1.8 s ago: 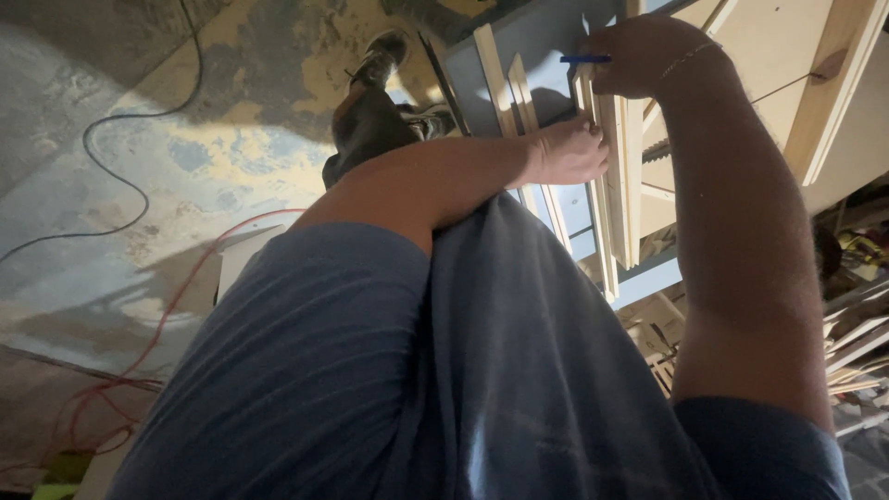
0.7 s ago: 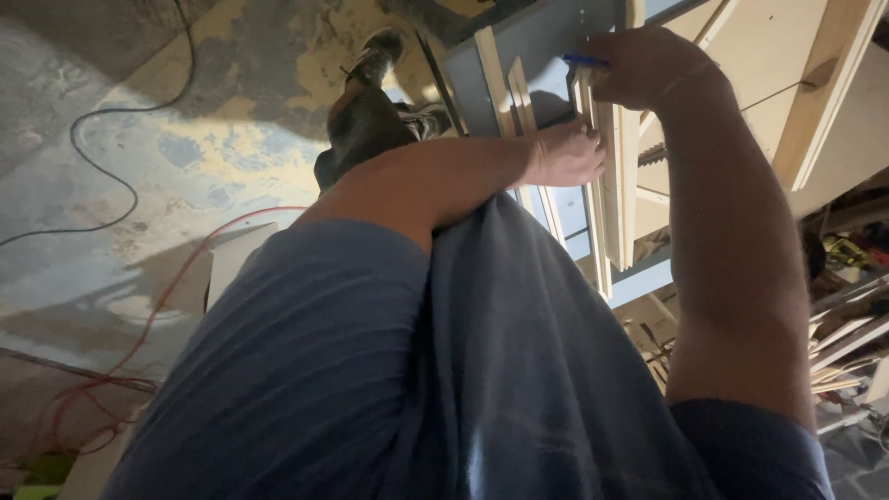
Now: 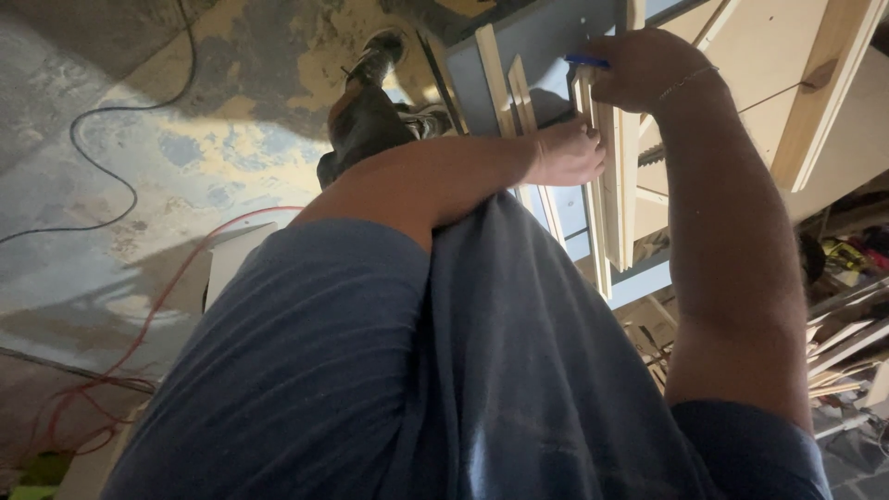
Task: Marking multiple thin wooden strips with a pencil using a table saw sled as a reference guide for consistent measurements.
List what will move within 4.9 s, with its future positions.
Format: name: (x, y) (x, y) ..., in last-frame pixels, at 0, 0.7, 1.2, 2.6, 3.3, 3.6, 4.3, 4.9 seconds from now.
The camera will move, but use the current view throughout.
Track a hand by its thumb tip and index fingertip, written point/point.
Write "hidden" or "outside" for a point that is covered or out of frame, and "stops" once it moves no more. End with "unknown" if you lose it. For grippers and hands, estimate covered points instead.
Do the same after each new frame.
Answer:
blue mechanical pencil: (588, 60) (586, 69) (593, 75) (554, 212) (568, 224) (564, 222) (595, 335) (597, 326)
long mitered wooden strips: (592, 187) (592, 190) (598, 200) (603, 228) (615, 253) (609, 250) (615, 267) (608, 263)
long square-ended wooden strip: (604, 132) (603, 129) (608, 136) (590, 217) (600, 238) (594, 235) (595, 241) (589, 236)
left hand: (564, 155)/(584, 154) (563, 154)/(586, 152) (586, 166)/(581, 158) (589, 168)/(576, 164) (602, 218)/(620, 225) (589, 209)/(614, 217) (584, 221)/(612, 221) (584, 218)/(614, 217)
right hand: (589, 68)/(579, 55) (599, 81)/(586, 62) (600, 91)/(590, 70) (551, 221)/(565, 214) (568, 240)/(570, 228) (565, 236)/(567, 229) (603, 329)/(608, 326) (605, 323)/(610, 316)

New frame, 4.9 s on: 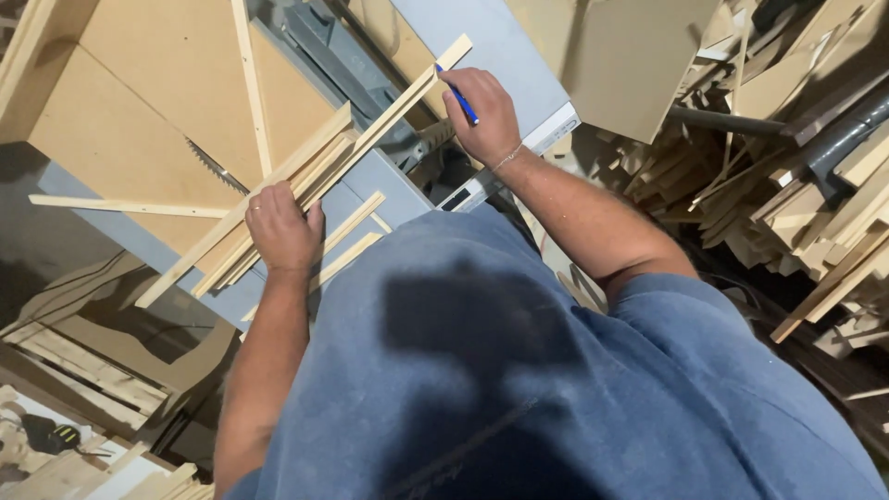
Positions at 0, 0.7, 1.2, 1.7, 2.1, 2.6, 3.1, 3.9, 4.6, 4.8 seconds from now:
blue mechanical pencil: (460, 99) (461, 103) (476, 75) (440, 75) (470, 105) (476, 108) (456, 132) (397, 174) (253, 231) (264, 211)
long mitered wooden strips: (331, 178) (332, 179) (328, 180) (321, 191) (321, 220) (284, 242) (284, 250) (295, 237) stops
long square-ended wooden strip: (347, 157) (348, 156) (347, 154) (357, 144) (380, 153) (386, 183) (360, 221) (89, 325) (225, 208) (246, 206)
left hand: (315, 203)/(287, 190) (316, 203)/(290, 189) (316, 202)/(292, 188) (321, 218)/(312, 207) (306, 236)/(306, 228) (278, 255)/(279, 249) (287, 252)/(278, 247) (39, 377)/(42, 389) (179, 254)/(208, 247) (204, 250)/(239, 236)
right hand: (446, 92)/(439, 77) (448, 95)/(442, 84) (474, 72)/(470, 78) (444, 76)/(442, 56) (475, 103)/(463, 97) (477, 112)/(473, 99) (455, 137)/(452, 128) (388, 172)/(379, 164) (258, 221)/(229, 218) (268, 206)/(246, 201)

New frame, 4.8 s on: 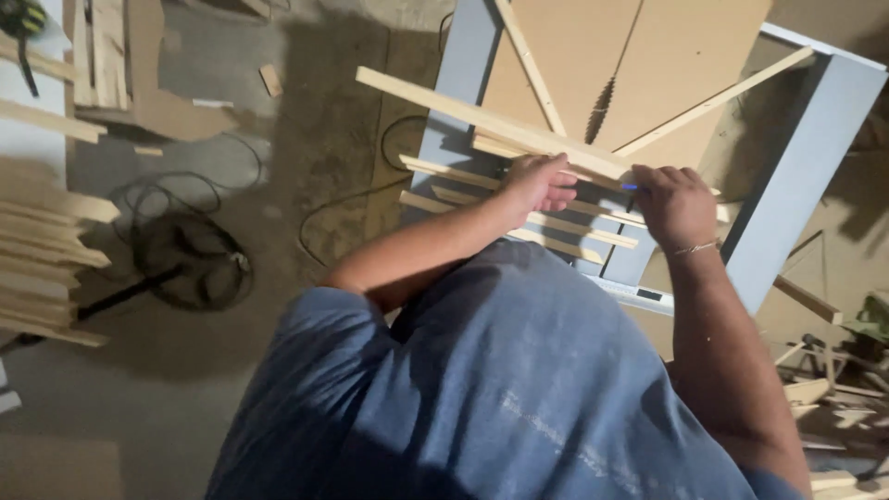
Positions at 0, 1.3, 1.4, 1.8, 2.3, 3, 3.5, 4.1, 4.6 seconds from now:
blue mechanical pencil: (631, 186) (681, 236) (678, 235) (665, 247) (594, 279) (398, 272) (274, 268) (338, 255) (346, 254)
long mitered wooden strips: (569, 204) (529, 192) (532, 194) (543, 189) (439, 236) (186, 258) (60, 247) outside outside
long square-ended wooden strip: (507, 128) (548, 134) stops
left hand: (565, 150)/(564, 165) (432, 211)/(411, 192) (434, 209)/(413, 188) (462, 254)/(454, 244) (421, 302)/(408, 275) (17, 289)/(44, 275) (123, 266)/(137, 255) (18, 306)/(45, 283) (21, 315)/(47, 295)
right hand: (638, 188)/(637, 170) (667, 255)/(687, 236) (667, 246)/(689, 227) (662, 258)/(671, 251) (573, 285)/(583, 294) (362, 265)/(364, 243) (281, 280)/(254, 261) (329, 269)/(331, 247) (361, 270)/(358, 250)

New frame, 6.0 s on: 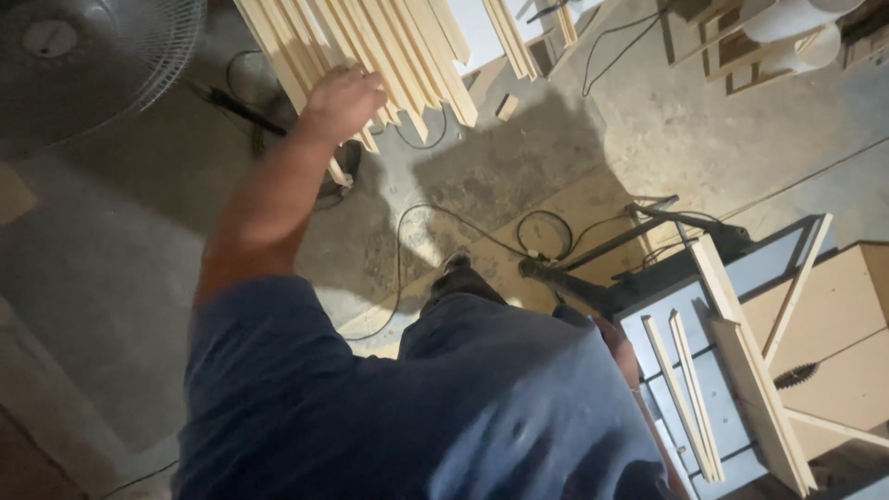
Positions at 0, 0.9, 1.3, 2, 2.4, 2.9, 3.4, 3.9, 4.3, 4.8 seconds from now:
blue mechanical pencil: (592, 321) (679, 429) outside outside (739, 497) outside outside outside outside (784, 499)
short thin wooden strip: (697, 394) (697, 394) (697, 394) (715, 398) (714, 396) (712, 402) (831, 342) (698, 357) (716, 387) (716, 387)
short mitered wooden molding: hidden (673, 326) outside (737, 456) (736, 428) (840, 498) (821, 496) (791, 468) (770, 450) (756, 441)
left hand: (384, 95)/(375, 89) (647, 335)/(664, 349) outside (684, 386)/(697, 376) (703, 397)/(712, 390) (701, 399)/(704, 390) (817, 349)/(805, 366) (710, 370)/(696, 362) (756, 455)/(752, 451) (742, 431)/(741, 418)
right hand: (580, 331)/(580, 313) (663, 422)/(668, 423) outside outside (724, 499)/(749, 496) outside outside outside outside (777, 499)/outside

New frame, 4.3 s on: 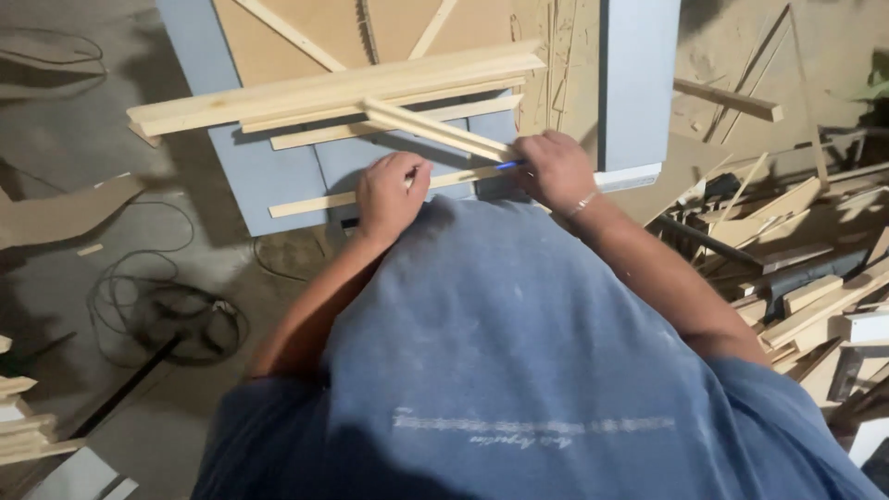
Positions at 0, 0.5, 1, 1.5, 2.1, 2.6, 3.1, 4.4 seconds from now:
blue mechanical pencil: (507, 165) (522, 127) (541, 99) (531, 95) (520, 87) (521, 113) stops
short thin wooden strip: (396, 121) (396, 121) (400, 113) (394, 110) (381, 100) stops
short mitered wooden molding: (442, 132) (424, 147) (429, 118) (425, 117) (419, 109) stops
left hand: (430, 164)/(427, 165) (415, 154)/(405, 142) (395, 123)/(398, 139) (407, 144)/(404, 123) (390, 115)/(396, 127) (379, 116)/(389, 123) stops
right hand: (508, 171)/(519, 154) (513, 139)/(524, 126) (520, 101)/(523, 103) (514, 91)/(517, 86) (501, 88)/(512, 84) (510, 114)/(500, 109) (515, 113)/(507, 99) (510, 107)/(503, 101)

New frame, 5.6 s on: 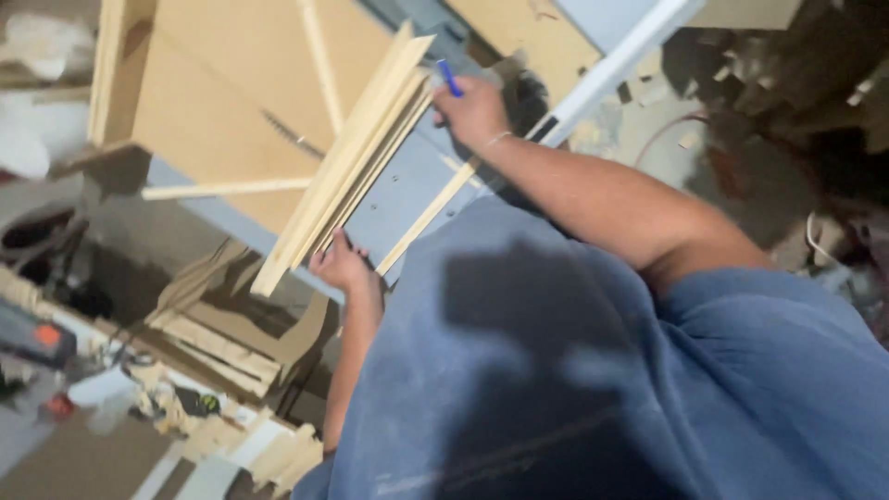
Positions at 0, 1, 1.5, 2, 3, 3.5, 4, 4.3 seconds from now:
right hand: (439, 89)/(438, 112) (430, 89)/(430, 105) (431, 90)/(434, 109) (429, 88)/(433, 106) (428, 89)/(426, 73) (429, 92)/(425, 74) (430, 92)/(423, 81) (427, 91)/(431, 97)

